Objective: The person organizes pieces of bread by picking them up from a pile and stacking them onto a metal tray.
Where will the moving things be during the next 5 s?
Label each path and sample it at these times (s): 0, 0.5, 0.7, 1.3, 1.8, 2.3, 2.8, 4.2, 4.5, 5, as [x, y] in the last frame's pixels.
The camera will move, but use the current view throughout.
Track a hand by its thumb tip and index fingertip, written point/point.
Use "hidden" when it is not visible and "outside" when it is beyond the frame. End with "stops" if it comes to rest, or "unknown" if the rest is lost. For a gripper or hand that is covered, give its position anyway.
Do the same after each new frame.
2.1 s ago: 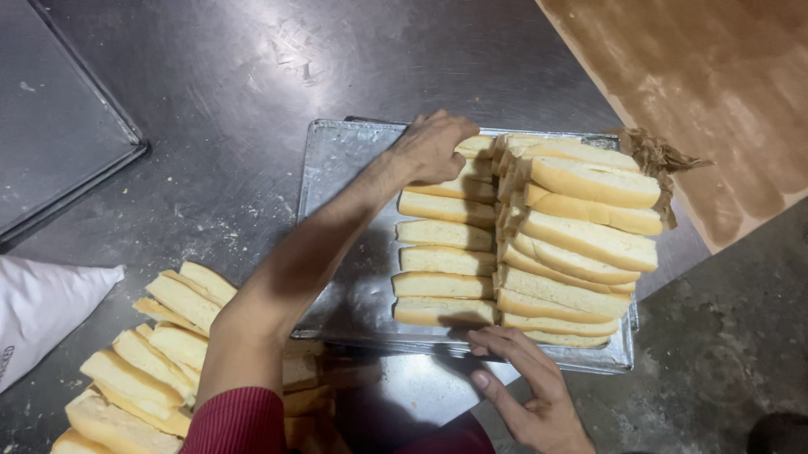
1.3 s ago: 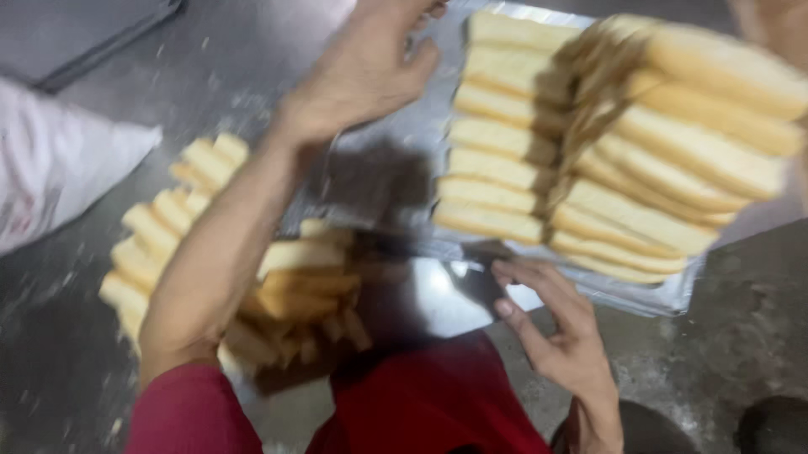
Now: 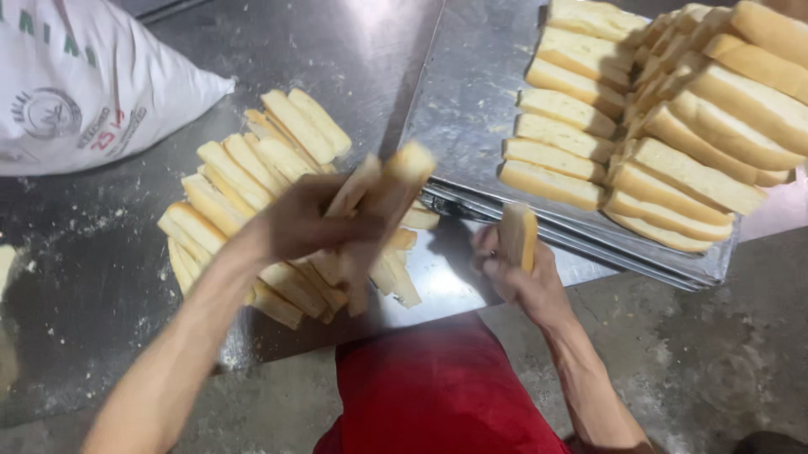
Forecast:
small bunch of bread slices: [356, 202] [521, 177] [540, 128] [615, 40] [605, 55] [602, 63] [609, 67] [594, 66] stops
long bread slice: [394, 195] [514, 170] [535, 175] [523, 204] [512, 211] [521, 214] [530, 207] [562, 141] [574, 139] [578, 138]
golden-crusted bread slice: [518, 236] [519, 201] [538, 203] [541, 212] [530, 219] [538, 225] [548, 220] [583, 110] stops
left hand: [378, 230]/[373, 223] [531, 220]/[525, 189] [523, 176]/[515, 159] [565, 51]/[598, 26] [580, 77]/[612, 49] [567, 75]/[566, 43] [601, 24]/outside [542, 130]/[536, 138] [569, 119]/[548, 107] [547, 107]/[519, 103]
right hand: [483, 264]/[484, 242] [537, 187]/[518, 164] [558, 187]/[537, 163] [537, 219]/[541, 184] [525, 226]/[529, 178] [533, 227]/[539, 187] [542, 216]/[545, 179] [561, 183]/[619, 110] [540, 208]/[584, 136] [530, 178]/[575, 123]

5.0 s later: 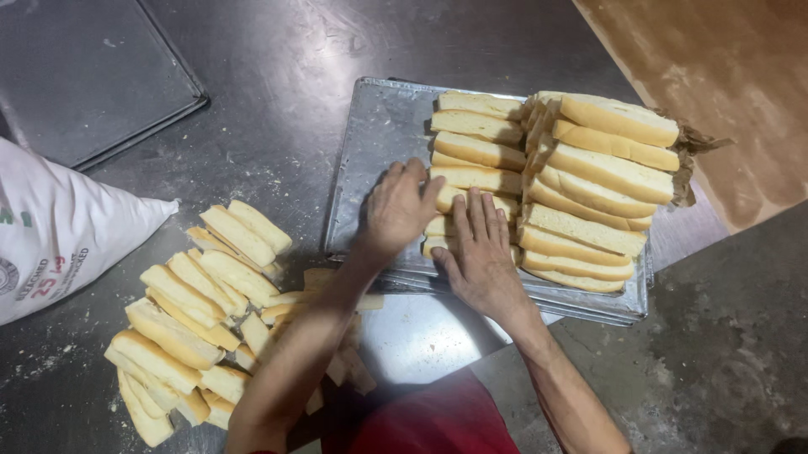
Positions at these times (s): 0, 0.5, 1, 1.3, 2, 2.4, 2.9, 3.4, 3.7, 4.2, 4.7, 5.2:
golden-edged bread slice: [231, 236] [231, 236] [227, 241] [243, 224] [481, 237] [490, 242] [490, 242] [490, 242] [490, 242] [490, 242] hidden hidden
golden-crusted bread slice: hidden hidden [283, 322] [296, 322] [494, 352] [541, 316] [515, 327] [495, 266] [487, 265] stops
golden-edged bread slice: hidden hidden [285, 310] [295, 304] hidden hidden [514, 367] [552, 355] [533, 332] [494, 273] [496, 249] [486, 246]
pale bread slice: hidden hidden hidden hidden hidden hidden [545, 333] [582, 339] [567, 327] [550, 328] [576, 329] [518, 302]
pale bread slice: hidden hidden hidden hidden hidden hidden hidden hidden hidden hidden [599, 328] [528, 329]
left hand: [439, 184]/[418, 183] [418, 173]/[414, 173] [214, 245]/[229, 219] [221, 238]/[215, 227] [467, 250]/[472, 226] [531, 355]/[518, 303] [506, 372]/[504, 333] [472, 276]/[487, 263] [523, 337]/[519, 289] [474, 312]/[493, 270] [489, 264]/[507, 233] [511, 337]/[511, 308]
right hand: [435, 250]/[461, 197] [429, 224]/[448, 179] [315, 329]/[300, 290] [305, 339]/[300, 283] [479, 381]/[488, 313] [550, 334]/[542, 298] [537, 352]/[528, 314] [572, 355]/[563, 325] [549, 332]/[548, 312] [542, 328]/[537, 311] [614, 327]/[574, 308] [551, 318]/[519, 286]

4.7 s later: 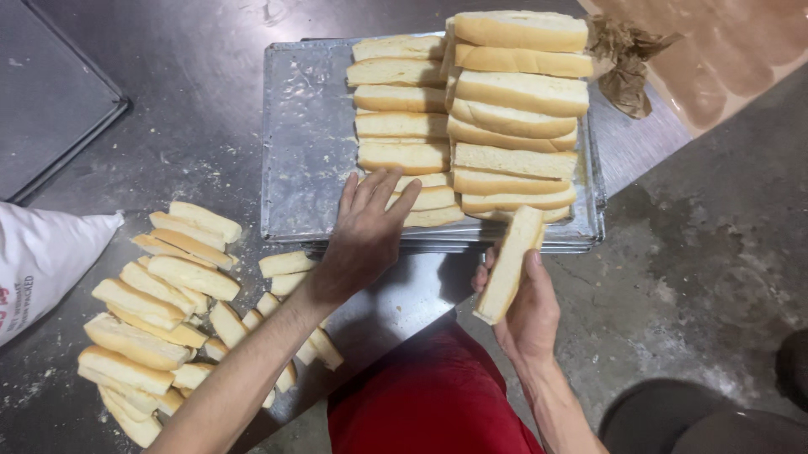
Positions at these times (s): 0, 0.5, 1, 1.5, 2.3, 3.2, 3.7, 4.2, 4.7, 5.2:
pale bread slice: [508, 265] [440, 247] [430, 220] [408, 170] stops
pale bread slice: [523, 259] [453, 272] [450, 266] [486, 255] [397, 143] [405, 146] stops
long pale bread slice: hidden hidden hidden hidden hidden hidden [292, 329] [283, 309] [235, 299] [306, 150]
pale bread slice: hidden hidden hidden hidden hidden hidden hidden [284, 327] [285, 331] [333, 319]
golden-crusted bread slice: hidden hidden hidden hidden hidden [257, 263] [264, 266] [253, 277] [288, 326] [358, 312]
left hand: [403, 214]/[414, 179] [425, 282]/[423, 252] [411, 257]/[418, 249] [383, 174]/[400, 157] [370, 156]/[380, 128] [161, 234]/[170, 217] [275, 332]/[288, 304] [230, 335]/[232, 325] [166, 334]/[197, 291] [244, 170]/[284, 151]
right hand: [536, 255]/[499, 243] [470, 256]/[441, 231] [476, 249]/[444, 223] [511, 252]/[483, 217] [437, 242]/[417, 218] [355, 192]/[365, 138] [299, 293]/[261, 244] [270, 292]/[263, 267] [295, 346]/[295, 304] [336, 343]/[338, 324]

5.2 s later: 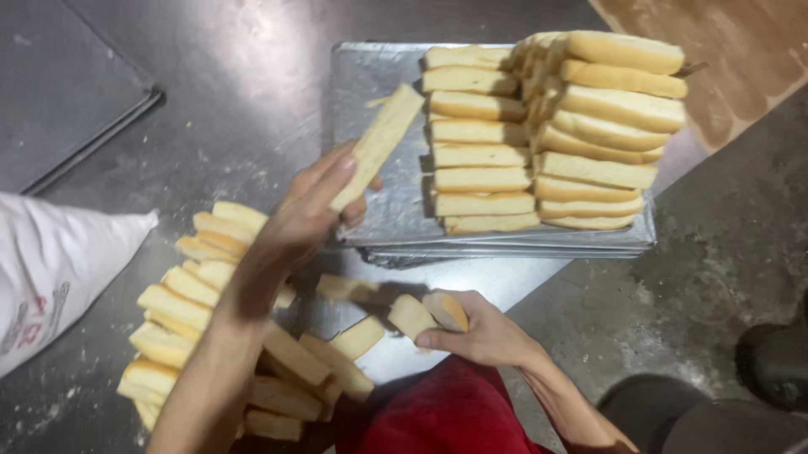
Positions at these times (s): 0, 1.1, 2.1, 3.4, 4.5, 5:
long pale bread slice: [376, 148] [463, 157] [463, 157] hidden hidden hidden
pale bread slice: [412, 318] [441, 117] [472, 109] hidden hidden hidden
golden-crusted bread slice: [446, 311] [509, 234] [468, 69] [478, 93] [478, 93] hidden
golden-edged bread slice: hidden hidden hidden [269, 351] [412, 48] [477, 70]
rounded bread slice: hidden hidden hidden hidden [348, 359] [384, 277]
golden-crusted bread slice: [353, 291] [353, 291] [353, 291] [326, 281] [387, 338] [413, 260]
left hand: [346, 167]/[373, 149] [423, 113]/[421, 114] [455, 66]/[453, 60] [300, 394]/[284, 339] [394, 53]/[394, 30] [474, 59]/[477, 50]
right hand: [419, 341]/[414, 323] [501, 220]/[463, 199] [474, 193]/[454, 184] [340, 313]/[319, 266] [353, 411]/[335, 391] [404, 276]/[379, 268]

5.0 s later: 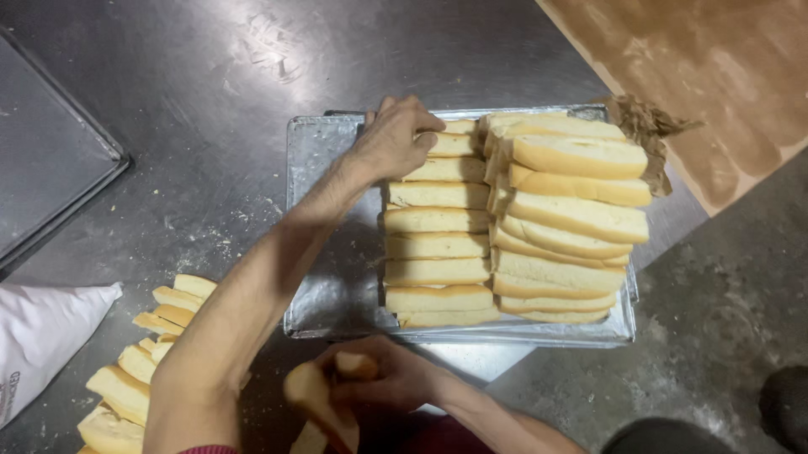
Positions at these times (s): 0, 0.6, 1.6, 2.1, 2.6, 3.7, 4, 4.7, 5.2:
rounded bread slice: [316, 397] [392, 240] [442, 137] [438, 128] [443, 132] [442, 133] [435, 134] [439, 120] [416, 118]
golden-crusted bread slice: [356, 366] [399, 299] [406, 288] [405, 288] [401, 297] stops
left hand: [431, 140]/[437, 126] [376, 247]/[384, 215] [456, 129]/[449, 118] [435, 137]/[431, 125] [434, 138]/[437, 129] [429, 136]/[434, 119] [423, 135]/[433, 99] [417, 137]/[424, 126] [396, 153]/[403, 147]
right hand: [335, 400]/[315, 381] [408, 246]/[396, 250] [376, 305]/[368, 308] [374, 302]/[367, 303] [370, 313]/[365, 311] [372, 312]/[366, 307] [367, 315]/[361, 311] [371, 316]/[365, 309] [369, 313]/[366, 306]

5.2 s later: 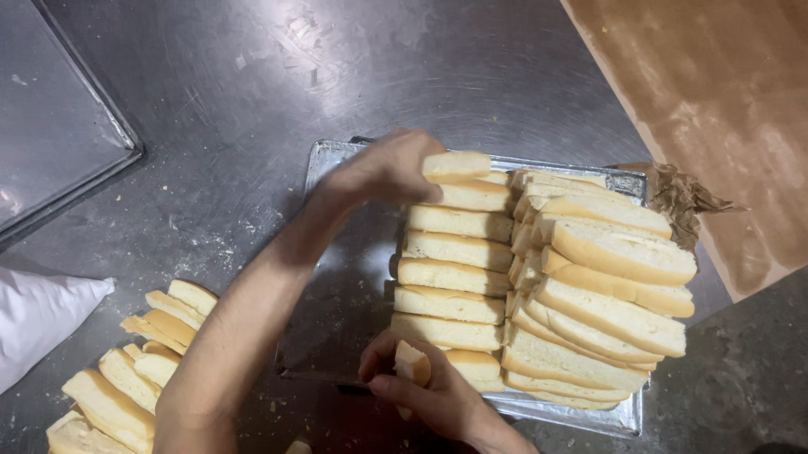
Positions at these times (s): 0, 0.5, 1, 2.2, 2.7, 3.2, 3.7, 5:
golden-edged bread slice: [465, 195] [388, 167] [377, 169] [391, 141] [473, 193] [476, 189] hidden hidden
rounded bread slice: [454, 165] [377, 135] [484, 177] [468, 171] [468, 171] [468, 171] [468, 171] hidden
golden-crusted bread slice: [412, 367] [408, 373] [417, 375] [406, 367] [414, 370] [429, 361] [453, 207] hidden
short pale bread slice: [297, 449] [297, 449] [297, 449] [297, 449] [297, 449] [297, 449] [297, 449] [242, 432]
left hand: [426, 196]/[433, 187] [384, 170]/[373, 129] [457, 194]/[480, 155] [364, 162]/[372, 152] [474, 184]/[480, 156] [439, 322]/[457, 280] [406, 208]/[427, 200] outside
right hand: [375, 386]/[371, 371] [373, 399]/[364, 385] [378, 396]/[370, 382] [371, 395]/[365, 385] [379, 394]/[373, 383] [442, 319]/[405, 281] [408, 424]/[371, 389] [261, 427]/[262, 401]

